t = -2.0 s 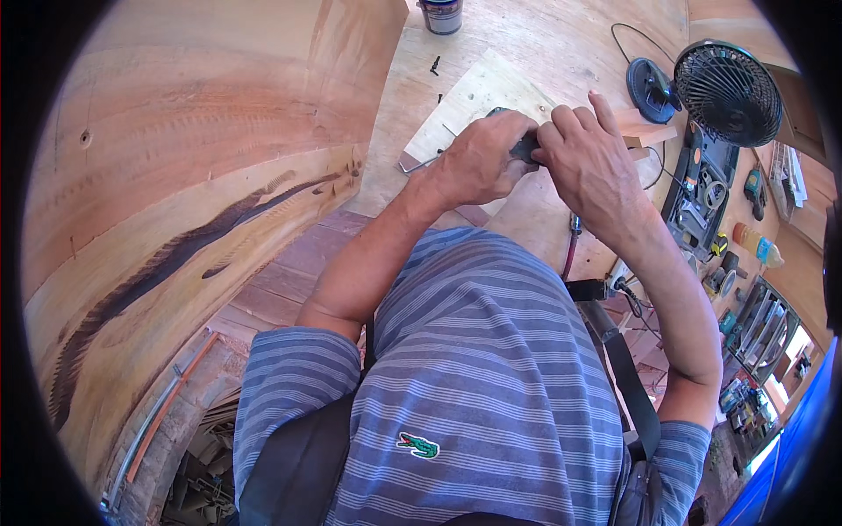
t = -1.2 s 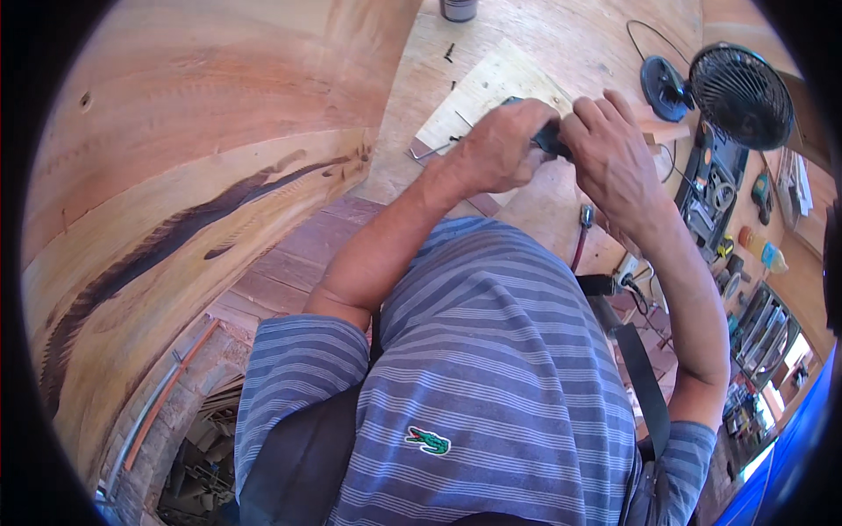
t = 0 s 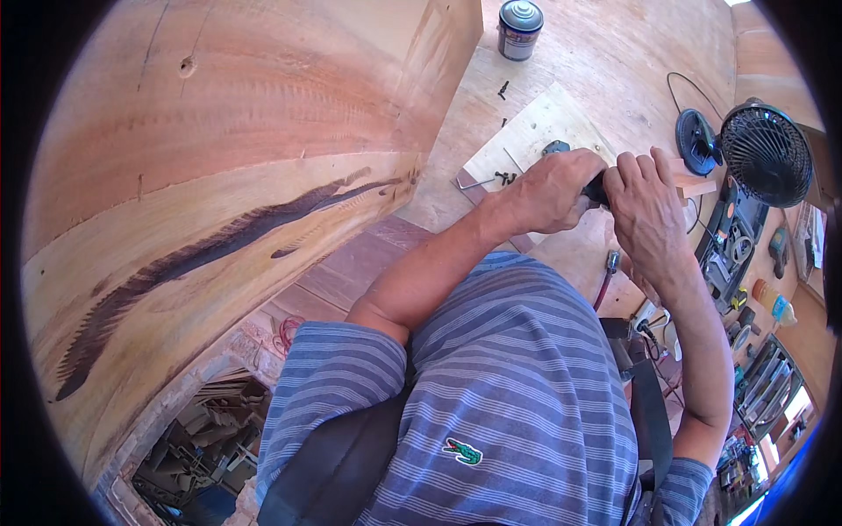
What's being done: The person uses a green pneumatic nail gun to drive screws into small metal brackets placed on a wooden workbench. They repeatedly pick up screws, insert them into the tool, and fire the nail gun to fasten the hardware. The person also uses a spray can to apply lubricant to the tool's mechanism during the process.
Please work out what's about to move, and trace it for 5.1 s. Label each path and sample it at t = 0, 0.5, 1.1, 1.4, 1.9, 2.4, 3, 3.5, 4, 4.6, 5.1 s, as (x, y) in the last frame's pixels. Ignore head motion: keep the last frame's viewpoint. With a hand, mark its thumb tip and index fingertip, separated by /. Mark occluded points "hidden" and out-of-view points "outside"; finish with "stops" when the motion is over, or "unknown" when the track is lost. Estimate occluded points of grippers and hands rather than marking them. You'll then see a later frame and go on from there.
green pneumatic nail gun: (599, 189) (601, 196) (596, 188) (613, 191) (614, 198) (617, 199) (616, 200) (620, 165) (619, 182) (619, 202) (619, 196)
left hand: (588, 203)/(598, 179) (591, 204)/(599, 183) (584, 199)/(601, 174) (578, 197)/(591, 172) (578, 199)/(590, 171) (588, 204)/(595, 174) (588, 204)/(595, 174) (592, 168)/(595, 138) (572, 179)/(576, 134) (501, 93)/(489, 86) (497, 82)/(491, 82)
right hand: (619, 195)/(619, 182) (618, 194)/(620, 185) (612, 192)/(614, 185) (614, 200)/(631, 167) (611, 225)/(628, 185) (612, 225)/(630, 188) (612, 224)/(628, 189) (614, 192)/(631, 159) (614, 207)/(632, 174) (610, 223)/(632, 191) (611, 217)/(634, 188)

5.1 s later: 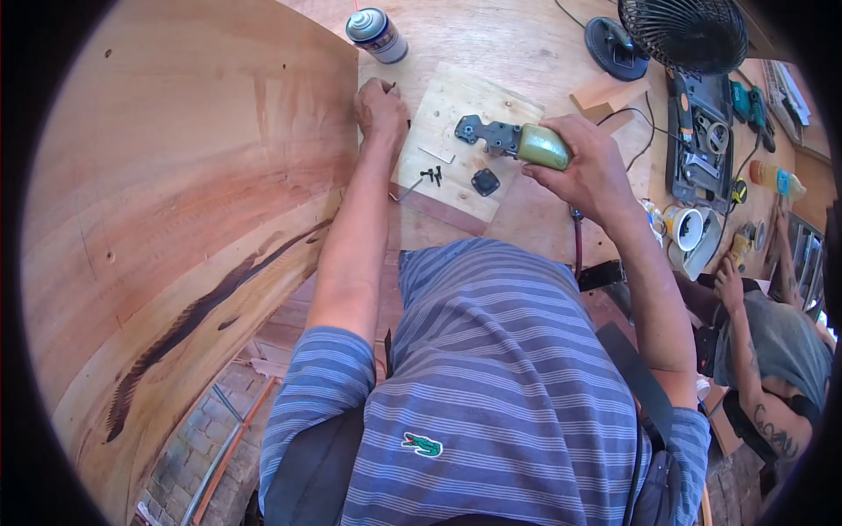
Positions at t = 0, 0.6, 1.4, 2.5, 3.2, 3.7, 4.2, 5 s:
green pneumatic nail gun: (533, 145) (518, 148) (513, 149) (543, 156) (533, 154) stops
left hand: (394, 88)/(390, 90) (478, 158)/(478, 157) (494, 152)/(482, 154) (521, 166)/(511, 157) (506, 161)/(503, 151) (504, 162)/(499, 157) (507, 162)/(501, 157) (510, 160)/(505, 152)
right hand: (533, 169)/(545, 129) (520, 173)/(532, 135) (520, 168)/(531, 142) (539, 179)/(551, 139) (528, 179)/(544, 136) stops

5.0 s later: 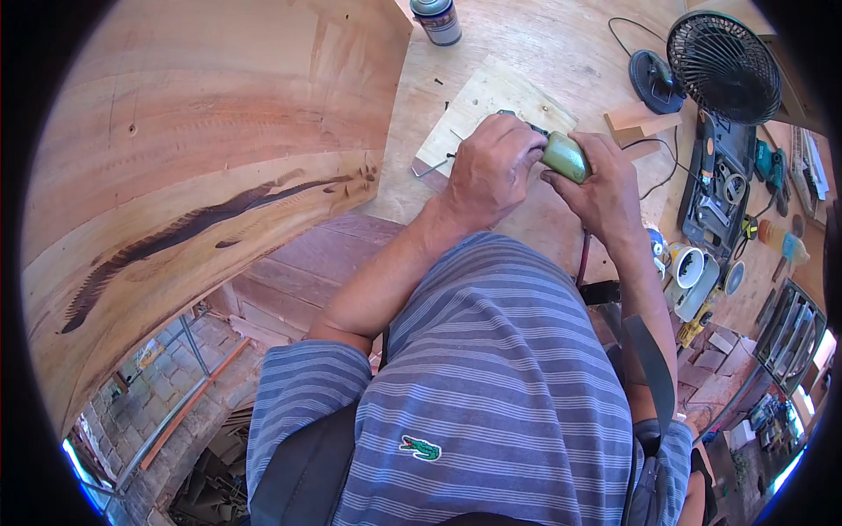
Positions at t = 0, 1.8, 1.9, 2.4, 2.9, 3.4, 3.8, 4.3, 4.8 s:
green pneumatic nail gun: (559, 154) hidden (558, 153) (566, 152) (565, 153) (558, 150) (558, 151) (547, 144) (541, 145)
large silver hex key: (430, 168) (430, 168) (430, 168) (430, 168) (430, 168) (435, 167) (425, 168) (498, 110) (534, 127)
left hand: (540, 154)/(538, 145) (536, 151)/(533, 143) (534, 151)/(531, 142) (538, 151)/(537, 143) (519, 146)/(520, 133) (427, 177)/(428, 171) (420, 178)/(414, 172) (481, 123)/(482, 109) (511, 116)/(511, 113)

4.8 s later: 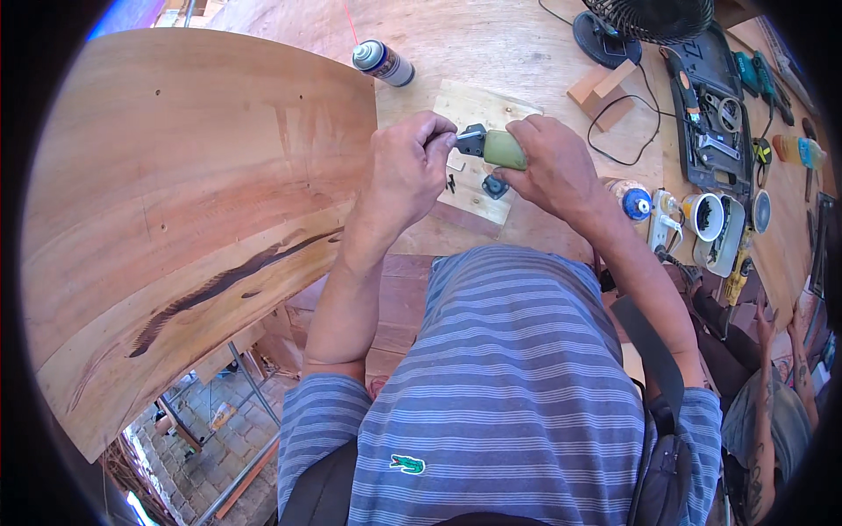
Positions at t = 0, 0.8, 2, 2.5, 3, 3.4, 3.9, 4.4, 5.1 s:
green pneumatic nail gun: (496, 147) (489, 151) (473, 145) (467, 146) stops
large silver hex key: (462, 137) hidden (450, 127) (442, 135) (441, 132) (440, 131) (442, 131) (435, 138) (442, 140)
left hand: (447, 134)/(449, 131) (460, 129)/(454, 125) (437, 119)/(434, 123) (425, 130)/(437, 109) (430, 128)/(425, 115) (423, 134)/(424, 124) (424, 130)/(429, 121) (420, 132)/(426, 104) (433, 144)/(439, 130)
right hand: (503, 171)/(518, 144) (499, 174)/(511, 147) (495, 167)/(500, 150) (491, 163)/(491, 148) (490, 161)/(489, 149) (492, 162)/(491, 149) (488, 162)/(491, 147) (487, 164)/(486, 152) (489, 165)/(488, 153)

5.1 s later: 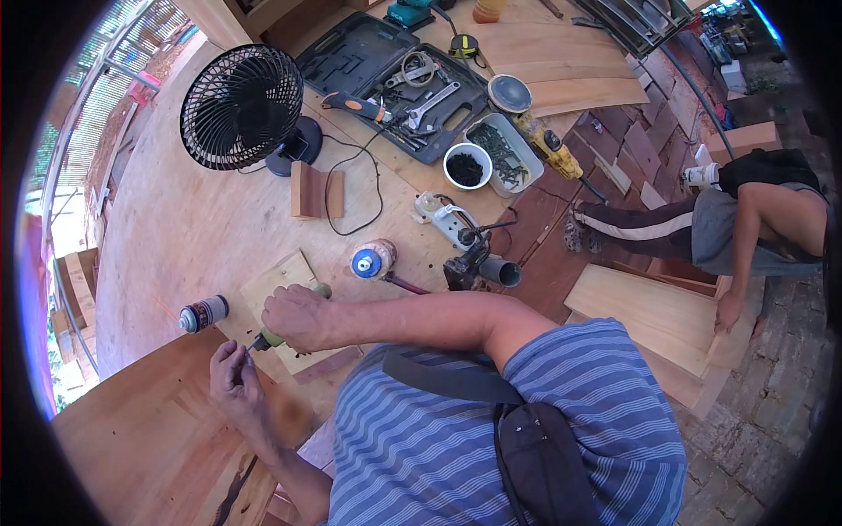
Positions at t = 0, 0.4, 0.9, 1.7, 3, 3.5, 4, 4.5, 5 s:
green pneumatic nail gun: (270, 337) (269, 338) (271, 336) (270, 338) (256, 322) (256, 322) (254, 326) (254, 325) (262, 328)
large silver hex key: (246, 352) (243, 350) (245, 350) (246, 345) (234, 326) (230, 324) (232, 332) stops
left hand: (246, 357)/(241, 346) (239, 356)/(229, 348) (232, 357)/(228, 347) (234, 342)/(229, 338) (218, 334)/(222, 322) (214, 326)/(218, 324) (217, 325)/(225, 338) (233, 336)/(236, 330) (234, 335)/(228, 322)
right hand: (290, 332)/(284, 325) (290, 331)/(285, 324) (292, 329)/(286, 321) (288, 332)/(282, 324) (274, 328)/(267, 309) (272, 324)/(270, 313) (272, 327)/(272, 316) (272, 327)/(269, 314) (280, 326)/(276, 316)

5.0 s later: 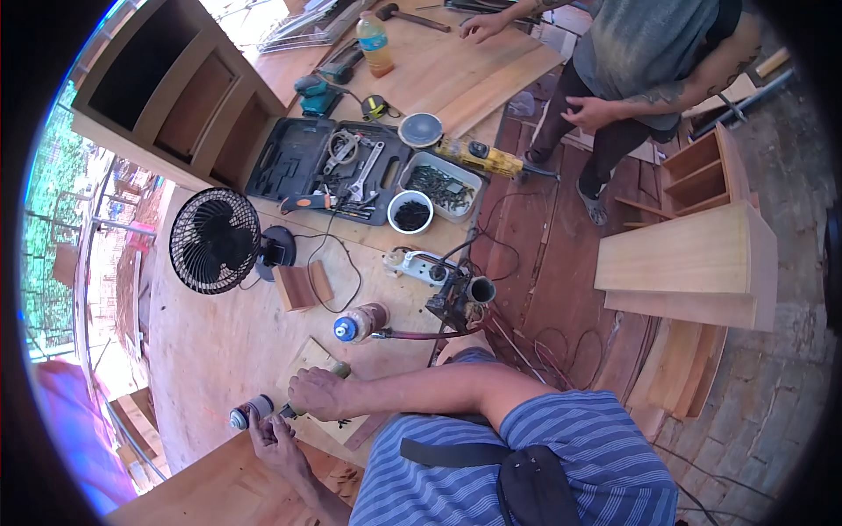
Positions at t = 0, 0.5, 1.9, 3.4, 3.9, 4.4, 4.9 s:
large silver hex key: (274, 418) (278, 425) (282, 429) hidden hidden hidden (251, 423)
left hand: (272, 420)/(266, 411) (276, 434)/(271, 423) (275, 429)/(262, 428) (285, 430)/(282, 419) (267, 419)/(270, 410) (261, 407)/(261, 402) (234, 416)/(236, 410)
right hand: (310, 404)/(305, 397) (313, 408)/(308, 402) (316, 410)/(310, 403) (329, 402)/(322, 394) (310, 400)/(305, 393) stops

